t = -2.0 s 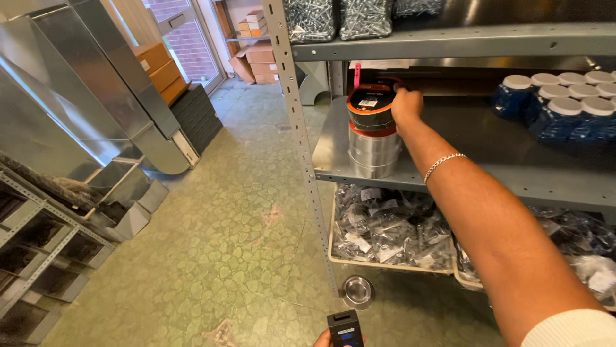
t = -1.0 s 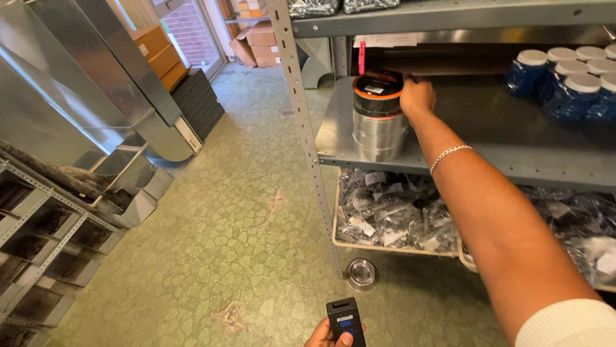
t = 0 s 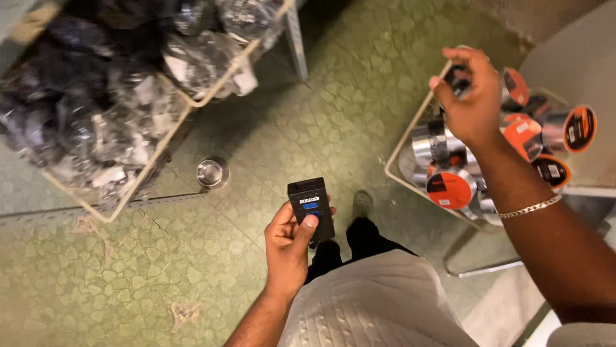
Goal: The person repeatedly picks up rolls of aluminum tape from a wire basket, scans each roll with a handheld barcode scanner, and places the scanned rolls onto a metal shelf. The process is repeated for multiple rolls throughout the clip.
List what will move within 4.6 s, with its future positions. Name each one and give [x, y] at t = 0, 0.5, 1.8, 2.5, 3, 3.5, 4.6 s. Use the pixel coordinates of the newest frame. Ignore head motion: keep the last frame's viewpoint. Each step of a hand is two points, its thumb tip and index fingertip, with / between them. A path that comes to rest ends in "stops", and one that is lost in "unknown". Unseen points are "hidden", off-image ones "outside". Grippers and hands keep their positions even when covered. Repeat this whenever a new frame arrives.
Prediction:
black handheld barcode scanner: [311, 209] [393, 171] [482, 155] [490, 151] [386, 162] [233, 259] [237, 238]
foil tape roll with black, orange-rimmed Alpha label: [570, 130] [570, 130] [560, 131] outside [584, 9] [294, 67] [191, 172]
left hand: [312, 215]/[317, 197] [401, 174]/[398, 168] [496, 158]/[479, 156] [502, 156]/[488, 152] [392, 162]/[391, 146] [230, 260]/[235, 236] [231, 233]/[238, 226]
right hand: [434, 82]/[441, 57] [483, 142]/[499, 127] [568, 134]/[546, 146] outside outside [346, 29]/[313, 15] [216, 137]/[205, 131]

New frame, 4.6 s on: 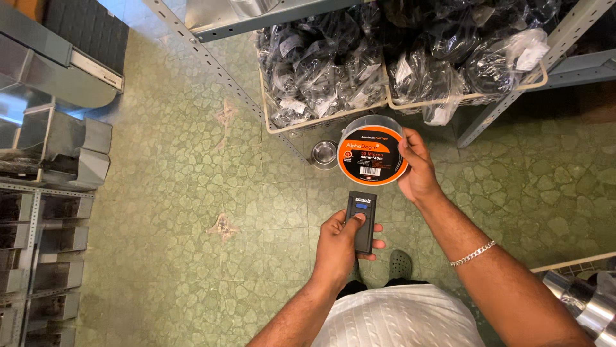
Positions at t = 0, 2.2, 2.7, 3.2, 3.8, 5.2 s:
black handheld barcode scanner: [361, 221] hidden hidden [266, 195] [293, 202] outside
foil tape roll with black, orange-rimmed Alpha label: [372, 151] outside outside outside outside hidden
right hand: [402, 142]/[395, 132] outside outside outside [299, 70]/outside outside

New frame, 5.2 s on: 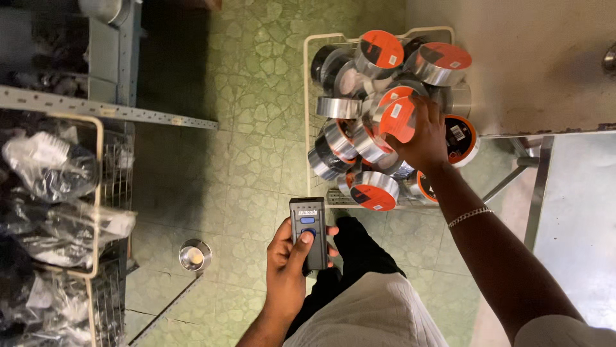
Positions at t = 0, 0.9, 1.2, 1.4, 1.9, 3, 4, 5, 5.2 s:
black handheld barcode scanner: [308, 232] [328, 211] [323, 216] [315, 219] [299, 232] [298, 224] outside outside outside
foil tape roll with orange Gulf O Tech label: [400, 120] [397, 127] [396, 129] [393, 130] [393, 122] [423, 85] [149, 176] outside outside
left hand: [309, 231]/[318, 220] [330, 208]/[337, 204] [324, 214]/[331, 209] [318, 218]/[325, 210] [301, 232]/[310, 221] [298, 224]/[306, 209] outside outside outside
right hand: [386, 136]/[409, 98] [390, 130]/[411, 97] [399, 133]/[418, 99] [407, 142]/[411, 122] [400, 138]/[406, 123] [436, 100]/[447, 68] [183, 168]/[156, 129] outside outside/[31, 339]

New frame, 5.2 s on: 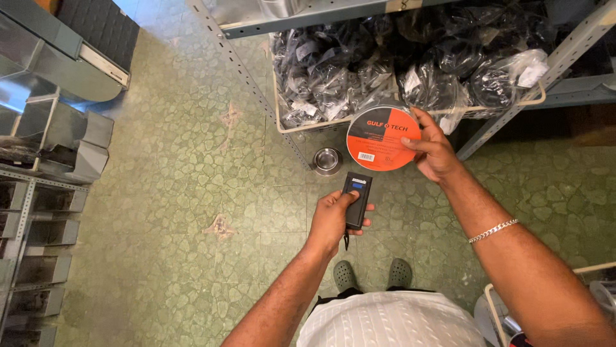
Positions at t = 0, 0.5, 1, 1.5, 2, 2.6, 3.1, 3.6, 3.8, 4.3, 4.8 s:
black handheld barcode scanner: [356, 200] [361, 192] [347, 168] [313, 158] [296, 159] [291, 161] [290, 162] [356, 180] [413, 199] outside outside
foil tape roll with orange Gulf O Tech label: [383, 138] [390, 131] [384, 106] outside outside outside outside outside outside hidden hidden
left hand: [357, 193]/[361, 200] [362, 186]/[365, 193] [350, 166]/[351, 153] [315, 159]/[318, 143] [297, 158]/[297, 145] [292, 158]/[293, 147] [289, 161]/[293, 149] [358, 179]/[365, 169] [418, 198]/[422, 191] outside outside
right hand: [405, 139]/[410, 110] [410, 133]/[416, 106] [405, 106]/[404, 97] outside outside outside [337, 18]/outside [455, 127]/[472, 102] [543, 183]/[574, 159] outside outside

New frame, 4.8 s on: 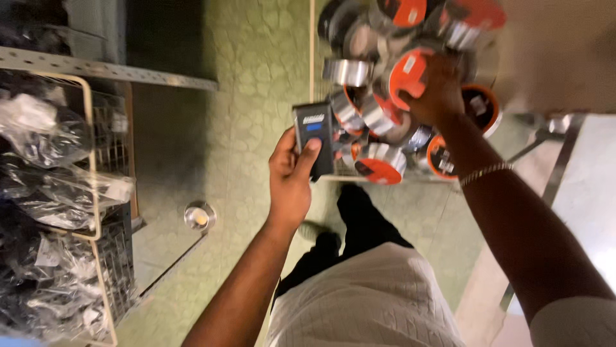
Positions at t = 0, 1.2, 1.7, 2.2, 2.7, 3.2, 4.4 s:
black handheld barcode scanner: [314, 139] [309, 143] [301, 150] [292, 159] [288, 165] [184, 247] outside
foil tape roll with orange Gulf O Tech label: [414, 78] [409, 79] [416, 74] [411, 87] [418, 84] [324, 94] outside
left hand: [314, 139]/[317, 128] [310, 144]/[316, 132] [303, 151]/[305, 133] [294, 161]/[296, 141] [290, 167]/[292, 149] [179, 255]/[185, 225] outside
right hand: [401, 94]/[421, 57] [408, 85]/[454, 57] [423, 85]/[440, 77] [428, 105]/[420, 81] [441, 103]/[421, 81] [359, 114]/[330, 80] [79, 336]/[71, 329]

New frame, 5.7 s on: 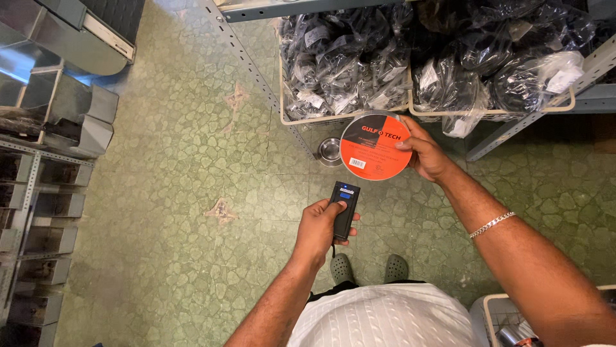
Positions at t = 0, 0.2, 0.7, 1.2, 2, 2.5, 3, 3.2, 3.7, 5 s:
black handheld barcode scanner: [344, 209] [341, 202] [312, 153] [303, 146] [300, 137] [337, 163] [565, 258] outside outside outside
foil tape roll with orange Gulf O Tech label: [376, 147] [377, 143] [388, 80] outside outside outside outside hidden hidden hidden
left hand: [344, 205]/[349, 210] [343, 200]/[348, 199] [314, 152]/[317, 138] [302, 145]/[307, 132] [300, 135]/[305, 124] [339, 162]/[347, 148] [575, 264]/[580, 253] outside outside outside
right hand: [398, 144]/[390, 119] [398, 142]/[391, 119] [418, 66]/[397, 73] outside outside [458, 100]/[487, 68] outside outside outside [600, 343]/outside

